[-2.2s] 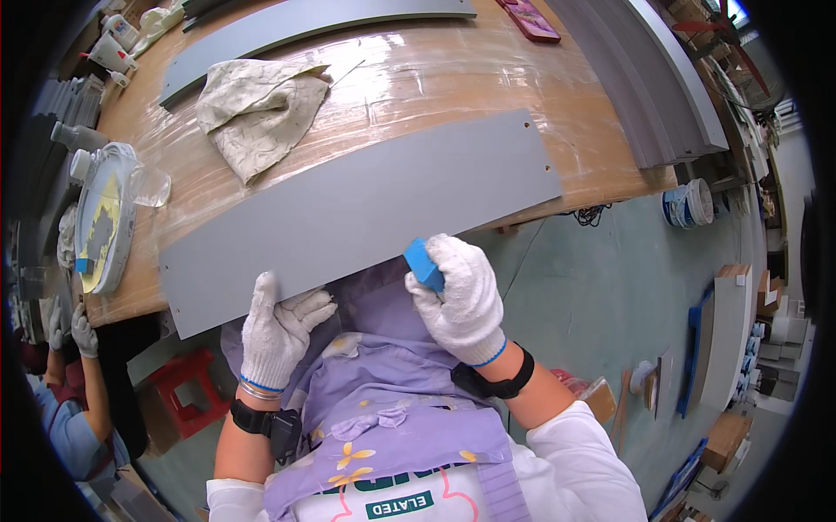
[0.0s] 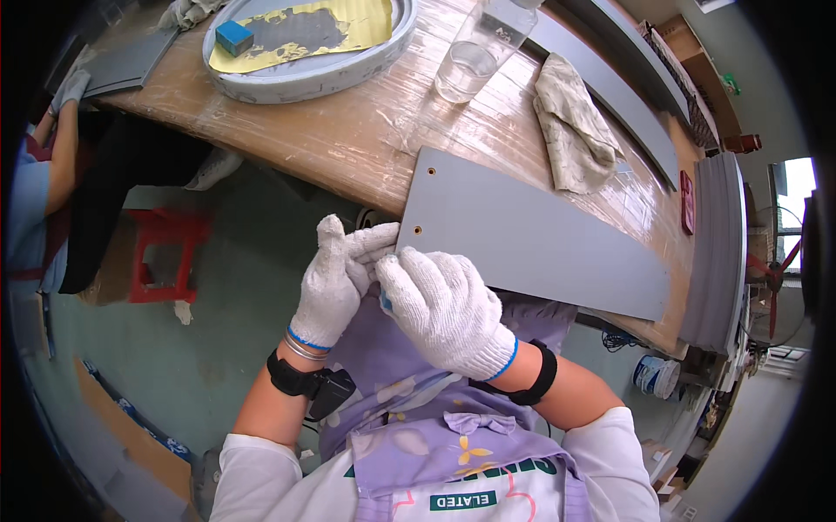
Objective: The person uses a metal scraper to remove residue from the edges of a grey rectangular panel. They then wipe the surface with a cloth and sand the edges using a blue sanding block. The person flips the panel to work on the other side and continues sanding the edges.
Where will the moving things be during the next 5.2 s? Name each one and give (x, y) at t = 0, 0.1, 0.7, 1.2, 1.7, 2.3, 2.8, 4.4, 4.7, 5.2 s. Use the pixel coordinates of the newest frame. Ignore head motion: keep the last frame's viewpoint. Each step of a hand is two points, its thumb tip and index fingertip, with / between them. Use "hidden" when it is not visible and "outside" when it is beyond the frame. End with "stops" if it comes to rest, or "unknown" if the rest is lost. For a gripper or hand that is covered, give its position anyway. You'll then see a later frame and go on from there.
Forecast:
grey rectangular panel: (549, 245) (548, 244) (583, 266) (579, 292) (567, 277) (535, 272) (530, 262) (526, 256) (530, 269) (554, 273)
blue sanding block: (387, 300) (477, 297) (599, 363) (618, 358) (517, 240) (443, 247) (434, 304) (427, 304) (498, 195) (474, 175)
left hand: (322, 214)/(399, 225) (331, 219)/(395, 228) (434, 246)/(470, 210) (445, 223)/(458, 229) (372, 256)/(449, 270) (368, 265)/(468, 278) (372, 267)/(466, 279) (371, 262)/(465, 275) (384, 262)/(465, 276) (462, 270)/(473, 259)
right hand: (409, 302)/(393, 261) (477, 314)/(486, 281) (605, 363)/(607, 346) (627, 364)/(623, 340) (522, 256)/(525, 201) (462, 270)/(422, 223) (465, 309)/(410, 267) (453, 304)/(399, 272) (501, 214)/(490, 160) (474, 183)/(473, 140)

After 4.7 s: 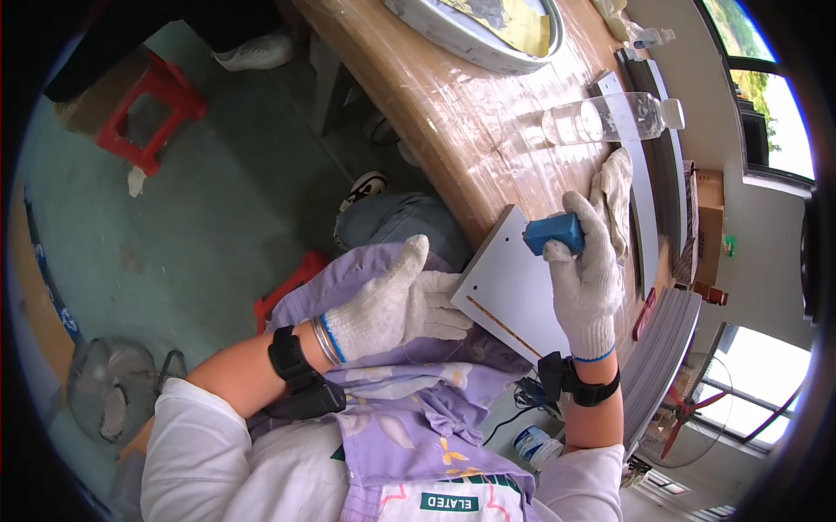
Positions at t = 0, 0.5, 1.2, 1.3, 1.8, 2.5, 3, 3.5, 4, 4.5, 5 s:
grey rectangular panel: (549, 307) (557, 318) (568, 334) (551, 330) (535, 326) (521, 324) (513, 322) (513, 319) (519, 323) stops
blue sanding block: (554, 234) (539, 205) (545, 243) (588, 299) (590, 296) (629, 361) (624, 357) (637, 372) (621, 396) (627, 367) (595, 305)
left hand: (421, 237)/(480, 285) (488, 280)/(489, 274) (470, 271)/(473, 265) (463, 268)/(467, 260) (440, 248)/(448, 249) (432, 238)/(436, 240) (437, 235)/(439, 236) (429, 228)/(430, 229) (438, 229)/(439, 232) (440, 236)/(442, 237) (434, 236)/(440, 239)
right hand: (548, 249)/(564, 203) (538, 213)/(552, 177) (542, 261)/(570, 222) (583, 308)/(606, 281) (592, 314)/(607, 291) (626, 361)/(636, 351) (619, 362)/(632, 347) (641, 375)/(642, 364) (626, 402)/(623, 390) (627, 367)/(640, 361) (591, 319)/(610, 296)

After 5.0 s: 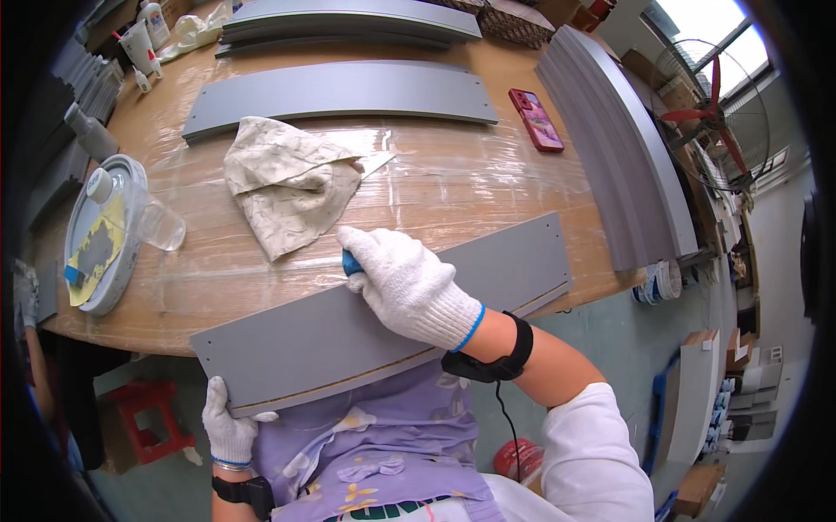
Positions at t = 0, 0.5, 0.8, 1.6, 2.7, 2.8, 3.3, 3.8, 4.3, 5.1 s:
grey rectangular panel: (392, 320) (401, 310) (374, 306) (362, 299) (369, 330) (365, 326) (373, 304) (374, 307) (381, 306) (393, 304)
blue sanding block: (351, 262) (580, 202) (550, 216) (561, 290) (567, 321) (577, 335) (546, 354) (554, 356) (528, 353) (466, 370)
left hand: (211, 376)/(228, 365) (201, 374)/(219, 363) (177, 369)/(191, 360) (172, 368)/(185, 360) (167, 361)/(182, 354) (167, 359)/(183, 352) (172, 352)/(185, 345) (176, 355)/(188, 346) unknown
right hand: (373, 271)/(359, 230) (581, 202)/(583, 180) (554, 216)/(558, 194) (565, 295)/(565, 267) (570, 322)/(573, 300) (584, 337)/(579, 316) (539, 359)/(561, 344) (571, 353)/(569, 335) (516, 354)/(555, 338) (451, 378)/(478, 357)

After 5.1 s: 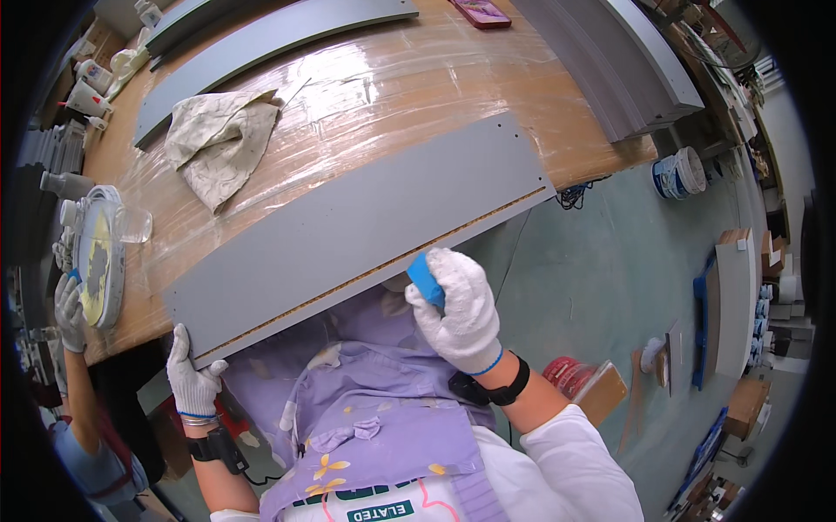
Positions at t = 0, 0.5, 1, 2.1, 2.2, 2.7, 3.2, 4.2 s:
grey rectangular panel: (366, 228) (340, 239) (293, 259) (213, 303) (218, 299) (280, 262) (341, 232) (332, 231)
blue sanding block: (426, 279) (280, 335) (195, 377) (146, 421) (153, 420) (174, 405) (278, 351) (565, 176)
left hand: (176, 327)/(190, 317) (182, 326)/(198, 312) (182, 325)/(205, 310) (176, 353)/(206, 322) (173, 345)/(215, 323) (175, 341)/(212, 324) (192, 332)/(207, 327) (194, 331)/(214, 329)
right hand: (415, 292)/(433, 260) (351, 317)/(333, 290) (303, 344)/(261, 328) (234, 380)/(195, 369) (249, 373)/(207, 363) (278, 350)/(234, 338) (363, 309)/(335, 290) (583, 165)/(583, 152)

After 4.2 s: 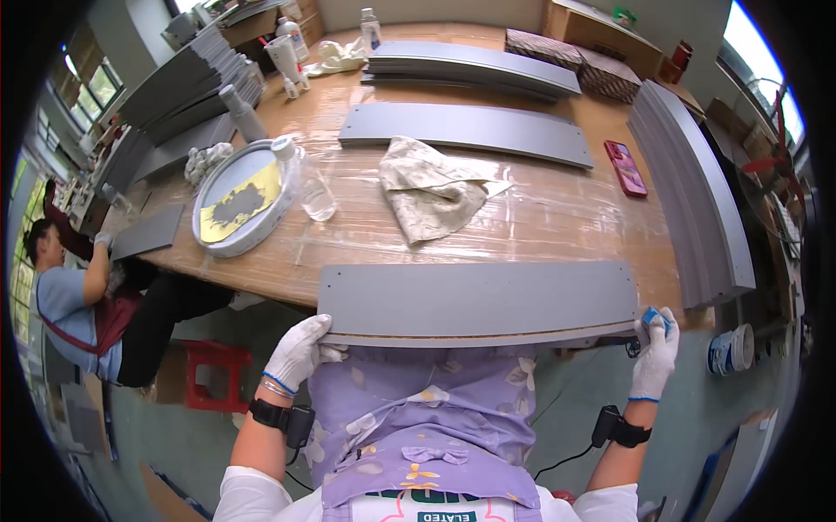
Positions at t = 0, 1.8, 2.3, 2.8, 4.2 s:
grey rectangular panel: (483, 303) (543, 277) (543, 235) (630, 205) (712, 170)
blue sanding block: (653, 320) (244, 223) stops
left hand: (324, 316)/(339, 325) (347, 383)/(368, 344) (516, 336)/(519, 301) (646, 282)/(642, 262) (401, 275)/(413, 264)
right hand: (663, 318)/(665, 309) (546, 334)/(524, 313) (617, 275)/(581, 252) (647, 396)/(651, 373) (766, 231)/(763, 224)

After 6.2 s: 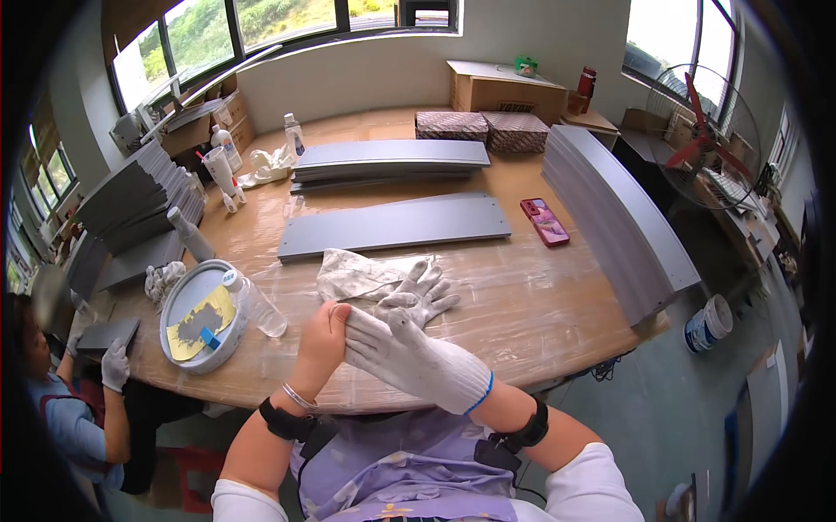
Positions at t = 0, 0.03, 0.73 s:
left hand: (351, 305)/(346, 317) (341, 301)/(337, 316) (271, 394)/(251, 363)
right hand: (397, 336)/(370, 320) (394, 344)/(374, 319) (532, 230)/(547, 216)

